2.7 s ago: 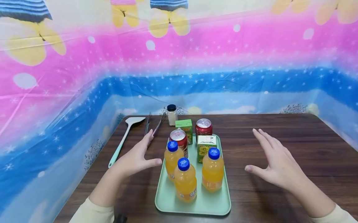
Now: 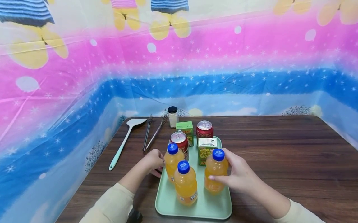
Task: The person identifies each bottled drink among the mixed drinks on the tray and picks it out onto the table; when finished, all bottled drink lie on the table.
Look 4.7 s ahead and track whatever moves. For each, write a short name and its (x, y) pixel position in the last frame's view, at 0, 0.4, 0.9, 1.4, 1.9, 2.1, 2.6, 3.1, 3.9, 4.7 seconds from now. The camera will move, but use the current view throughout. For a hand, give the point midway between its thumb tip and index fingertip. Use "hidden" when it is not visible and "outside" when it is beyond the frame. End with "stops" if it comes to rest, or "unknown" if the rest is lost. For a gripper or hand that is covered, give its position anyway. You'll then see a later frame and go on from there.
orange soda bottle with blue cap: (216, 172) (231, 170) (243, 172) (243, 160) (240, 147) (239, 143) (237, 140) stops
right hand: (206, 162) (219, 160) (230, 160) (232, 149) (230, 137) (229, 134) (228, 129) (228, 128) (242, 133) (237, 154)

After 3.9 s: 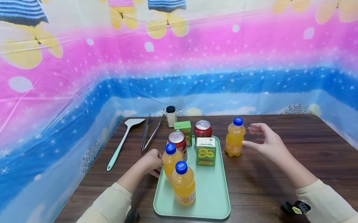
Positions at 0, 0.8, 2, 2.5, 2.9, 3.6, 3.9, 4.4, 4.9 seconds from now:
orange soda bottle with blue cap: (183, 183) (183, 183) (183, 183) (183, 183) (184, 184) (184, 184) (189, 183) (205, 183) (217, 184)
right hand: (240, 132) (236, 154) (186, 168) (179, 171) (177, 173) (177, 172) (182, 171) (196, 171) (209, 173)

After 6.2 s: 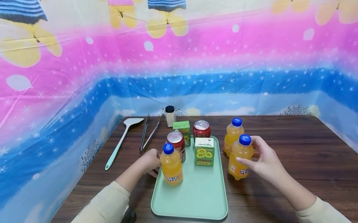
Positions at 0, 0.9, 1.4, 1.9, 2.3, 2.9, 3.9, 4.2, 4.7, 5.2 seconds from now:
right hand: (234, 147) (233, 148) (235, 147) (245, 148) (247, 154) (232, 163) (203, 166) (196, 162) (187, 155) (180, 152)

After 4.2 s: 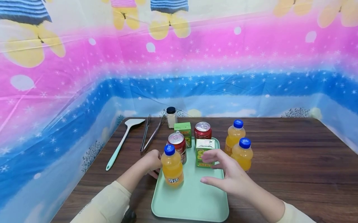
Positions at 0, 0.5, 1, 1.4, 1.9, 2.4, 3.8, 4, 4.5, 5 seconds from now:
orange soda bottle with blue cap: (172, 166) (172, 166) (172, 166) (172, 166) (172, 166) (171, 166) (188, 173) (192, 177) (204, 180) (221, 180)
right hand: (198, 163) (189, 156) (181, 153) (175, 155) (170, 158) (166, 158) (181, 163) (186, 167) (198, 169) (213, 169)

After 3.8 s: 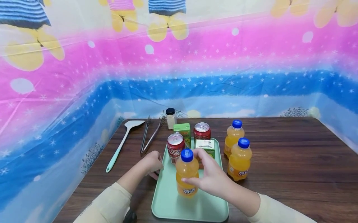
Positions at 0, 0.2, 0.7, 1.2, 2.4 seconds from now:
orange soda bottle with blue cap: (187, 173) (192, 178) (204, 181) (221, 180) (247, 185)
right hand: (181, 163) (185, 167) (197, 170) (213, 169) (239, 172)

